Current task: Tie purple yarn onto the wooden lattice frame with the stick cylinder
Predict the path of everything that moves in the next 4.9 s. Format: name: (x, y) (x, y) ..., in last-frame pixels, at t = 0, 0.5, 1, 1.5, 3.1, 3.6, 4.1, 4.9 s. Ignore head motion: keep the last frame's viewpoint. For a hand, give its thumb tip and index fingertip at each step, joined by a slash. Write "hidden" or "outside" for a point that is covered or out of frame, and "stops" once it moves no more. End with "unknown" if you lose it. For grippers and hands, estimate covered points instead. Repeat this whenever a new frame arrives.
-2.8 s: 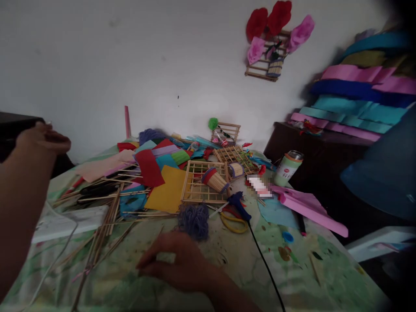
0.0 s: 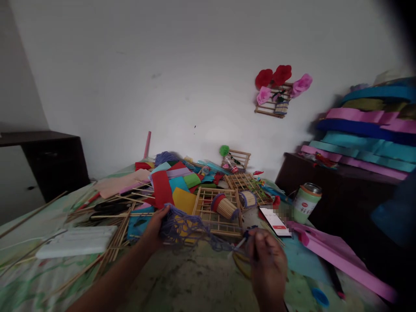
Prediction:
tangled purple yarn bundle: (182, 228) (161, 217) (181, 218) (199, 219) (281, 213) (291, 210) (194, 240) (186, 242)
right hand: (257, 231)/(250, 233) (355, 214)/(358, 216) (205, 223)/(200, 204) (211, 201)/(210, 208) (308, 203)/(314, 206) (300, 200)/(301, 199) (190, 213)/(191, 209) (228, 197)/(232, 197)

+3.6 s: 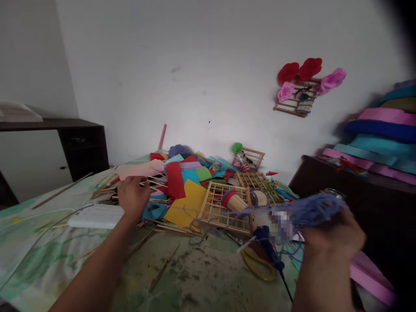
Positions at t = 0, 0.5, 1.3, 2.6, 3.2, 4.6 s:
tangled purple yarn bundle: (312, 212) (204, 229) (195, 231) (252, 203) (196, 224) (222, 221)
left hand: (149, 181)/(147, 179) (202, 217)/(205, 215) (185, 198)/(183, 201) (196, 204)/(191, 210) (195, 202)/(192, 213) (226, 187)/(221, 189)
right hand: (324, 202)/(326, 202) (205, 203)/(204, 200) (242, 192)/(246, 193) (298, 197)/(304, 200) (195, 216)/(195, 214) (234, 189)/(234, 192)

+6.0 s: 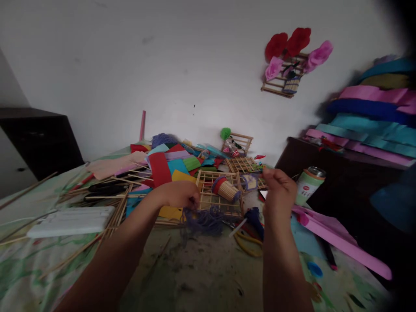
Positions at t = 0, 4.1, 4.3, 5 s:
tangled purple yarn bundle: (207, 222) hidden (206, 216) (209, 211)

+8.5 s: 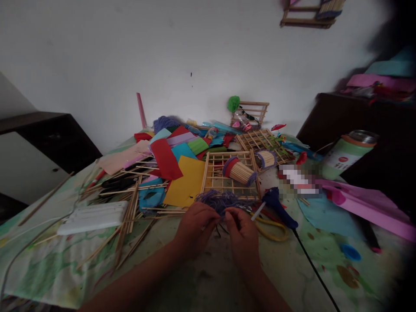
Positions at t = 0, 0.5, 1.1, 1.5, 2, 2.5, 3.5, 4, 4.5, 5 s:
left hand: (218, 219)/(219, 219) (217, 215)/(217, 217) (219, 218)/(221, 215) (216, 217)/(218, 217) (216, 215)/(217, 219) (215, 213)/(216, 216) (211, 211)/(213, 212) stops
right hand: (228, 213)/(225, 213) (224, 219)/(219, 219) (225, 219)/(220, 220) (224, 219)/(220, 221) (223, 219)/(219, 221) (223, 217)/(222, 210) (219, 206)/(217, 212) (218, 209)/(218, 207) (218, 213)/(215, 217) (219, 213)/(216, 212)

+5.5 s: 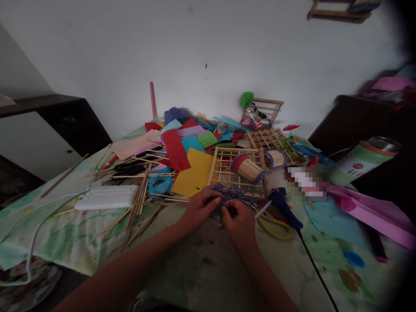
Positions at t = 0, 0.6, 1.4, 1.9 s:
left hand: (220, 200)/(223, 198) (218, 205)/(221, 206) (223, 197)/(218, 201) (220, 202)/(215, 206)
right hand: (224, 207)/(224, 210) (225, 207)/(223, 210) (232, 200)/(230, 208) (321, 208)/(321, 220)

